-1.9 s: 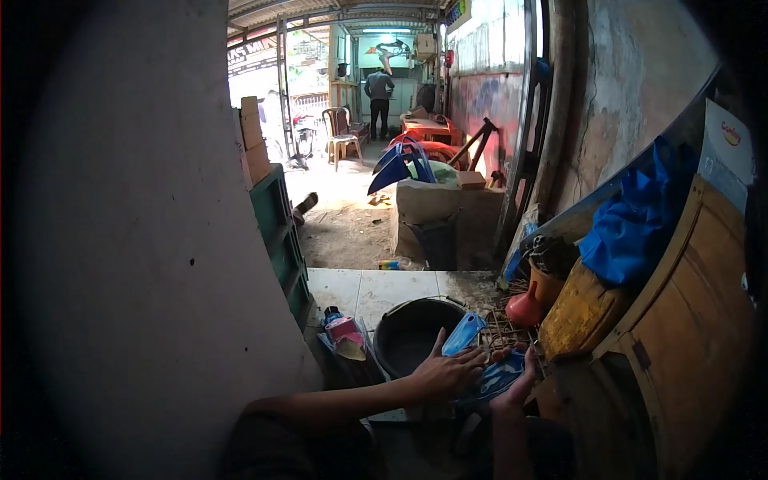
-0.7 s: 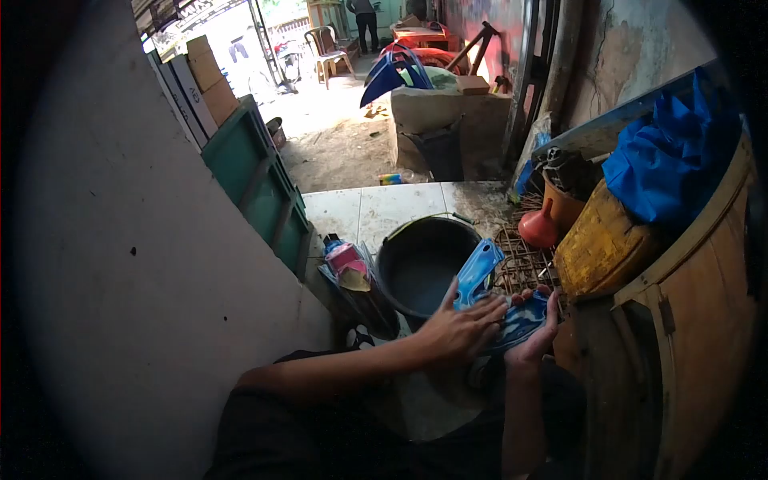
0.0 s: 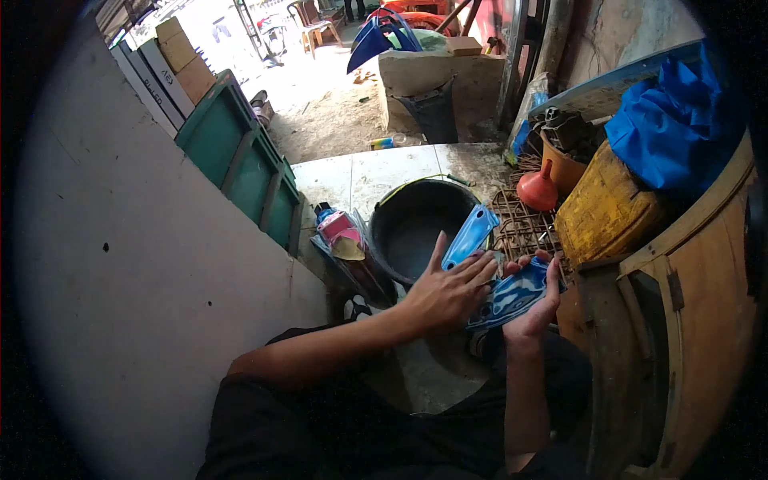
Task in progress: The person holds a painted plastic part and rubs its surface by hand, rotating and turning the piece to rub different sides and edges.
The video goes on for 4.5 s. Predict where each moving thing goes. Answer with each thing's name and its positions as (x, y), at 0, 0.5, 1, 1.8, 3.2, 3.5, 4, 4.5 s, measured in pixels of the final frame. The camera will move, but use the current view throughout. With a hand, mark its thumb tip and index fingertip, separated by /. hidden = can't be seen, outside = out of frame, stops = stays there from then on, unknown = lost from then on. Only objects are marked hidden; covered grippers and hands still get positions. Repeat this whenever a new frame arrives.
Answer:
blue painted plastic part: (502, 300) (505, 300) (507, 295) (485, 255) (475, 275) (473, 283) (460, 281) (462, 274)
small gray sandpaper piece: (492, 260) (493, 258) (499, 267) hidden (456, 259) (452, 262) (418, 251) (426, 251)
left hand: (483, 291)/(495, 261) (485, 293)/(500, 259) (488, 298)/(501, 268) (466, 246)/(468, 208) (449, 291)/(450, 256) (455, 302)/(457, 266) (431, 278)/(425, 247) (438, 279)/(434, 247)
right hand: (559, 262)/(539, 254) (568, 263)/(549, 254) (558, 262)/(540, 254) (549, 185)/(522, 180) (509, 204)/(488, 210) (506, 211)/(484, 217) (518, 211)/(495, 215) (526, 208)/(504, 209)

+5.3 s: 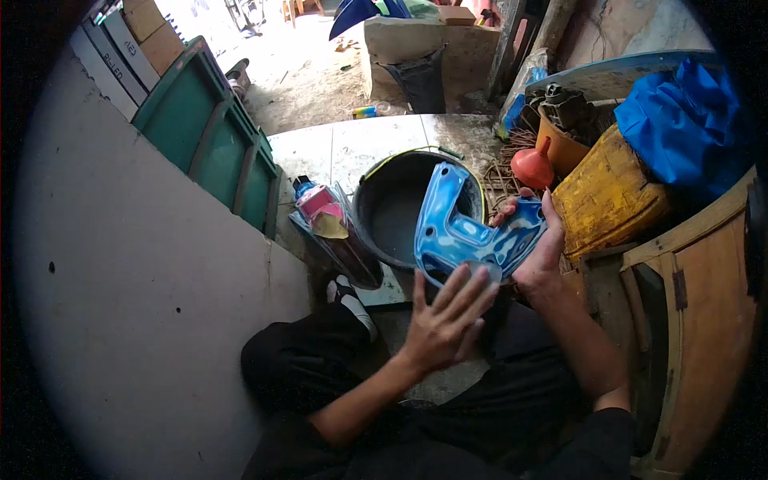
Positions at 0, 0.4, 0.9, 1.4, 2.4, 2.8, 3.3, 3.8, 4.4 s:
blue painted plastic part: (462, 248) (471, 251) (477, 244) (466, 246) (463, 247) (470, 283) (466, 290) (484, 289) (469, 278)
small gray sandpaper piece: (484, 272) (433, 245) (458, 252) (476, 262) (473, 255) (449, 251) (442, 244) (461, 261) (447, 256)
left hand: (465, 306)/(477, 272) (439, 272)/(441, 240) (461, 293)/(467, 256) (465, 294)/(470, 257) (469, 305)/(491, 273) (451, 285)/(455, 255) (445, 275)/(446, 248) (463, 298)/(461, 263) (453, 294)/(450, 255)
right hand: (549, 190)/(524, 191) (552, 195)/(528, 195) (553, 193)/(526, 192) (548, 193)/(521, 194) (539, 193)/(513, 194) (519, 200)/(498, 208) (508, 208)/(487, 218) (517, 205)/(496, 211) (524, 202)/(501, 207)

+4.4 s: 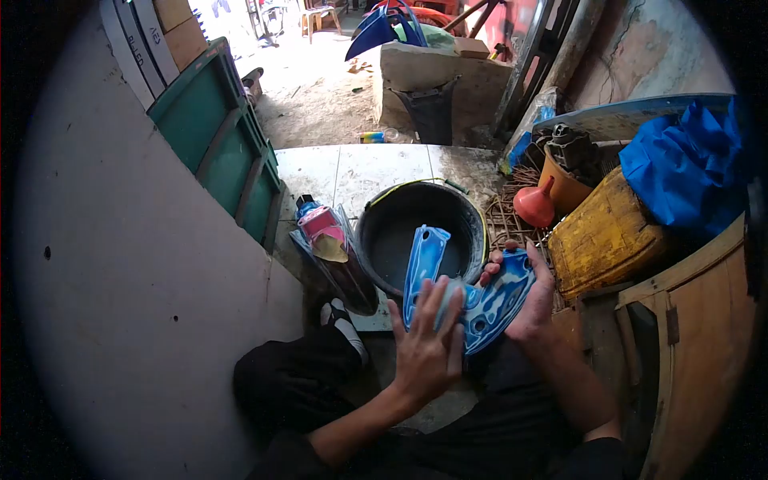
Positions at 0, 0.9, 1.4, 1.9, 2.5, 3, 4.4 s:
left hand: (456, 327)/(456, 289) (451, 317)/(428, 276) (451, 309)/(435, 271) (461, 329)/(462, 287) (463, 325)/(462, 283) (463, 334)/(463, 294) (457, 313)/(446, 277)
right hand: (530, 242)/(508, 245) (535, 240)/(513, 242) (538, 244)/(517, 246) (543, 239)/(520, 241) (548, 241)/(525, 241) (545, 241)/(523, 243) (538, 238)/(520, 240)

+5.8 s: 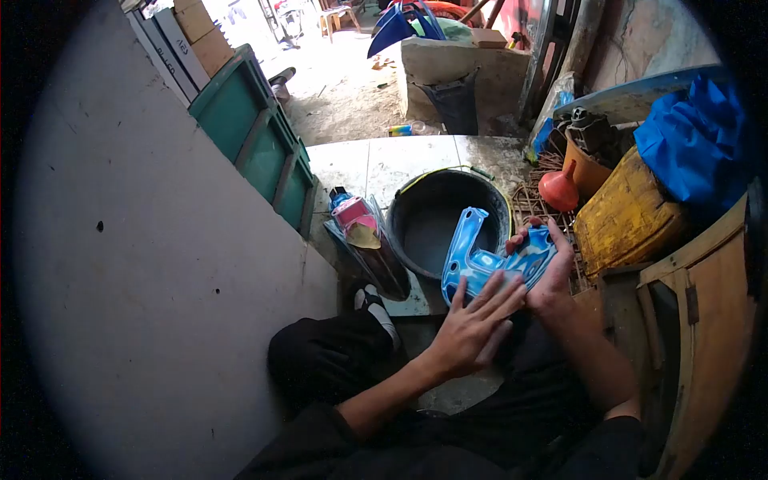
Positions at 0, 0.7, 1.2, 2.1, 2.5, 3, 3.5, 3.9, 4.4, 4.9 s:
blue painted plastic part: (480, 274) (479, 267) (488, 272) (505, 279) (500, 276) (489, 268) (492, 277) (486, 278) (475, 284) (486, 288)
small gray sandpaper piece: (510, 281) (501, 272) (488, 255) (493, 263) hidden hidden hidden hidden (497, 287) hidden
left hand: (501, 316)/(512, 279) (503, 315)/(510, 274) (489, 288)/(495, 257) (494, 302)/(496, 268) (489, 297)/(487, 261) (500, 312)/(501, 274) (481, 290)/(475, 259) (476, 287)/(468, 257) (500, 323)/(503, 287) (469, 286)/(460, 259)

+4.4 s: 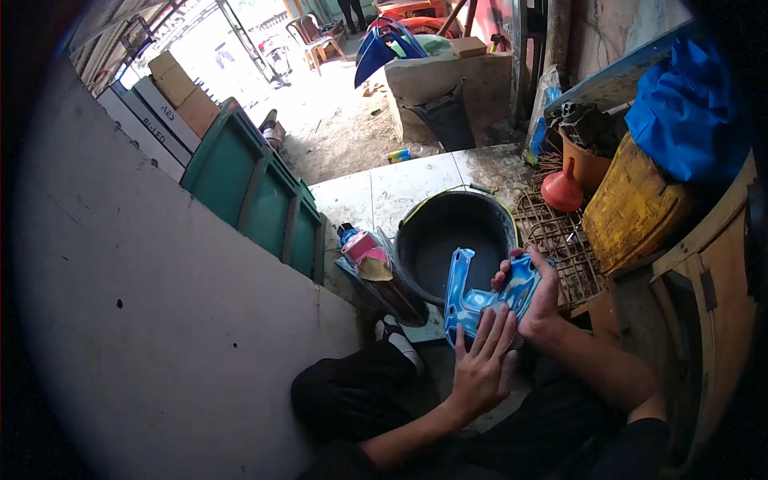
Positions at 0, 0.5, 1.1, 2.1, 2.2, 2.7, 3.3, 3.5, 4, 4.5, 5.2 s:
blue painted plastic part: (479, 310) (489, 313) (485, 299) (497, 308) (484, 301) (496, 307) (503, 302) (491, 311) (486, 316) (497, 313) (489, 294)
small gray sandpaper piece: (499, 311) hidden hidden hidden (511, 302) (501, 300) (489, 298) (487, 296) (483, 289) (479, 282) hidden
left hand: (506, 346)/(505, 310) (473, 313)/(462, 286) (497, 331)/(495, 296) (484, 322)/(484, 287) (497, 332)/(504, 296) (480, 313)/(478, 281) (493, 335)/(495, 300) (482, 311)/(481, 277) (452, 300)/(448, 273) (486, 323)/(481, 287) (523, 355)/(507, 304)
right hand: (530, 247)/(514, 253) (536, 242)/(517, 247) (536, 241)/(518, 247) (535, 241)/(519, 247) (541, 239)/(523, 245) (543, 236)/(524, 243) (543, 237)/(523, 243) (544, 235)/(524, 241) (540, 235)/(518, 242) (541, 235)/(520, 242) (543, 237)/(526, 244)

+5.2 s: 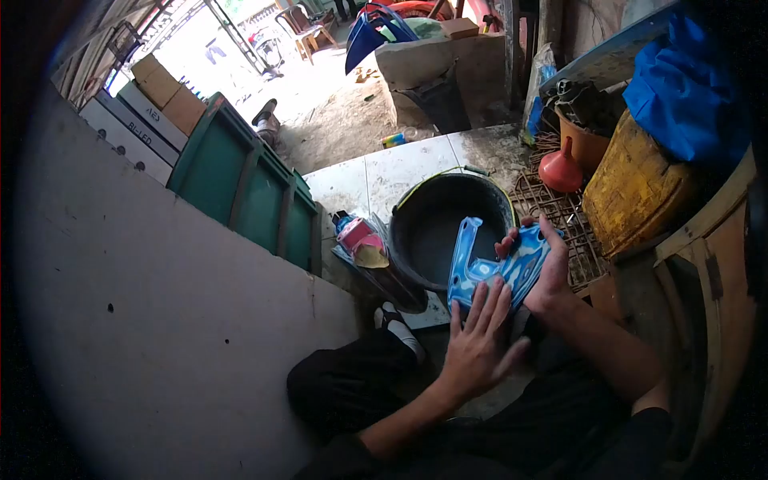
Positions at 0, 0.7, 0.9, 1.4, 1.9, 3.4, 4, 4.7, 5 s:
blue painted plastic part: (486, 278) (476, 286) (470, 278) (471, 263) (473, 273) (468, 270) (473, 295) (476, 291) (469, 274)
small gray sandpaper piece: hidden hidden hidden (487, 274) (496, 306) (494, 281) (438, 258) (445, 259) (497, 289)
left hand: (524, 341)/(505, 288) (482, 314)/(460, 275) (473, 308)/(450, 271) (477, 314)/(502, 280) (481, 343)/(511, 322) (481, 339)/(503, 290) (459, 304)/(457, 259) (461, 298)/(466, 265) (487, 325)/(501, 294)
right hand: (541, 217)/(523, 225) (482, 256)/(472, 239) (470, 286)/(466, 244) (487, 266)/(479, 223) (503, 279)/(494, 243) (523, 257)/(526, 234) (522, 265)/(523, 249) (517, 264)/(516, 246) (520, 266)/(517, 248)

